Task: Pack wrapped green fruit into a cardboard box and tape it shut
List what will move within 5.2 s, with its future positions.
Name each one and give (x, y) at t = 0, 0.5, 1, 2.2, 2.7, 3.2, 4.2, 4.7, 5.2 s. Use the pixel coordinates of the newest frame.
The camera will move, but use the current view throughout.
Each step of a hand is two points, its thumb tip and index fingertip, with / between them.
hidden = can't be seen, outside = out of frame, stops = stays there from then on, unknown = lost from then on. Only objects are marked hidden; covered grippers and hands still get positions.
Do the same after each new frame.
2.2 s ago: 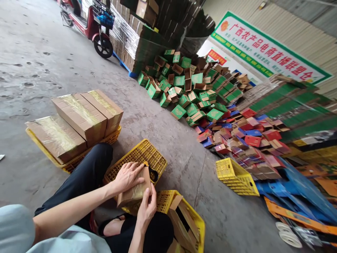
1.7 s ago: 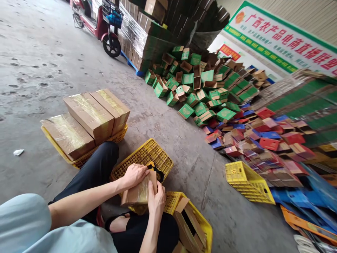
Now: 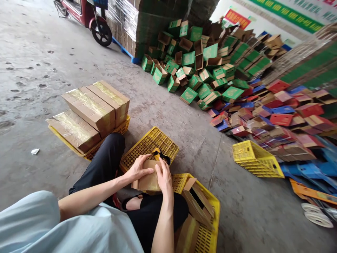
taped brown cardboard box: (148, 177) (151, 177) (151, 179) (150, 176) (150, 175) (149, 174) (149, 175) (152, 167) (159, 176)
left hand: (153, 169)/(152, 155) (151, 163)/(153, 162) (150, 160)/(149, 167) (143, 165)/(144, 158) (137, 167)/(138, 156) (141, 173)/(142, 161) (137, 163)/(137, 157) (147, 165)/(152, 153) (165, 206)/(173, 185)
right hand: (158, 165)/(159, 157) (148, 185)/(161, 174) (163, 183)/(167, 179) (164, 181)/(171, 180) (168, 179)/(171, 177) (153, 179)/(158, 172) (164, 179)/(167, 182) (164, 178)/(165, 178) (171, 185)/(176, 177)

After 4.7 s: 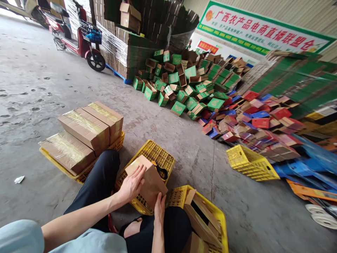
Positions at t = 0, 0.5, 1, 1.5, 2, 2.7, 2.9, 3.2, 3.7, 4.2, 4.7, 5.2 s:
taped brown cardboard box: (147, 181) (156, 190) (153, 190) (143, 191) (138, 185) (145, 186) (140, 190) (137, 189) (141, 184) stops
left hand: (142, 180)/(146, 166) (163, 222)/(169, 198) (147, 189)/(147, 171) (141, 180)/(138, 166) (129, 161)/(132, 163) (137, 160)/(137, 163) (135, 165)/(136, 165) (129, 173)/(128, 165) (132, 167)/(131, 160) (129, 164)/(130, 161) (128, 163)/(130, 161) (126, 161)/(130, 161)
right hand: (161, 192)/(162, 193) (168, 198)/(173, 189) (164, 195)/(169, 187) (153, 194)/(154, 187) (162, 199)/(155, 193) (164, 203)/(165, 195) (169, 200)/(161, 196) (159, 200)/(157, 195) (156, 195)/(159, 190) (147, 190)/(152, 184) (131, 179)/(138, 172) (123, 173)/(127, 165)

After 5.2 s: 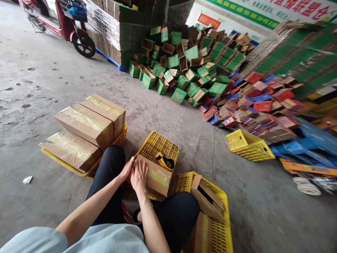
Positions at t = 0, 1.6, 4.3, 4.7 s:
left hand: (134, 157)/(138, 155) (153, 194)/(156, 181) (141, 186)/(143, 175) (141, 186)/(142, 174)
right hand: (133, 169)/(136, 160) (167, 184)/(167, 180) stops

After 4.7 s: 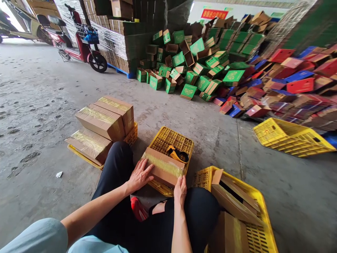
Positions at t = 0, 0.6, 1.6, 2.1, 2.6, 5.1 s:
left hand: (153, 177)/(153, 166) (160, 185)/(163, 172) (170, 192)/(173, 176) (169, 194)/(174, 177) (169, 193)/(174, 176) (153, 161)/(151, 155)

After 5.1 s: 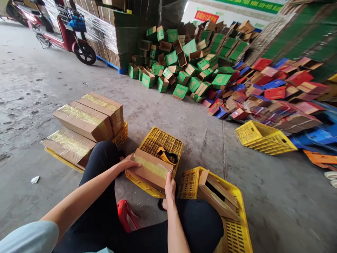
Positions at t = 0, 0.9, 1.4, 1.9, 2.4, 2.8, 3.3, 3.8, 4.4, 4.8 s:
left hand: (141, 164)/(140, 157) (141, 159)/(135, 158) (139, 155)/(133, 154) (139, 156)/(139, 160) (138, 161)/(136, 151) (145, 170)/(141, 157) (146, 172)/(149, 164) (140, 165)/(140, 155) (144, 171)/(142, 159) (146, 175)/(149, 166)

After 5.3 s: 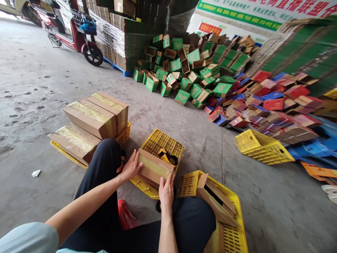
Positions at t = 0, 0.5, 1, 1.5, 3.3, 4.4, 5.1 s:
left hand: (142, 162)/(139, 151) (140, 160)/(138, 150) (141, 160)/(138, 151) (139, 162)/(136, 154) (140, 165)/(135, 155) (142, 162)/(138, 151) (148, 176)/(143, 157)

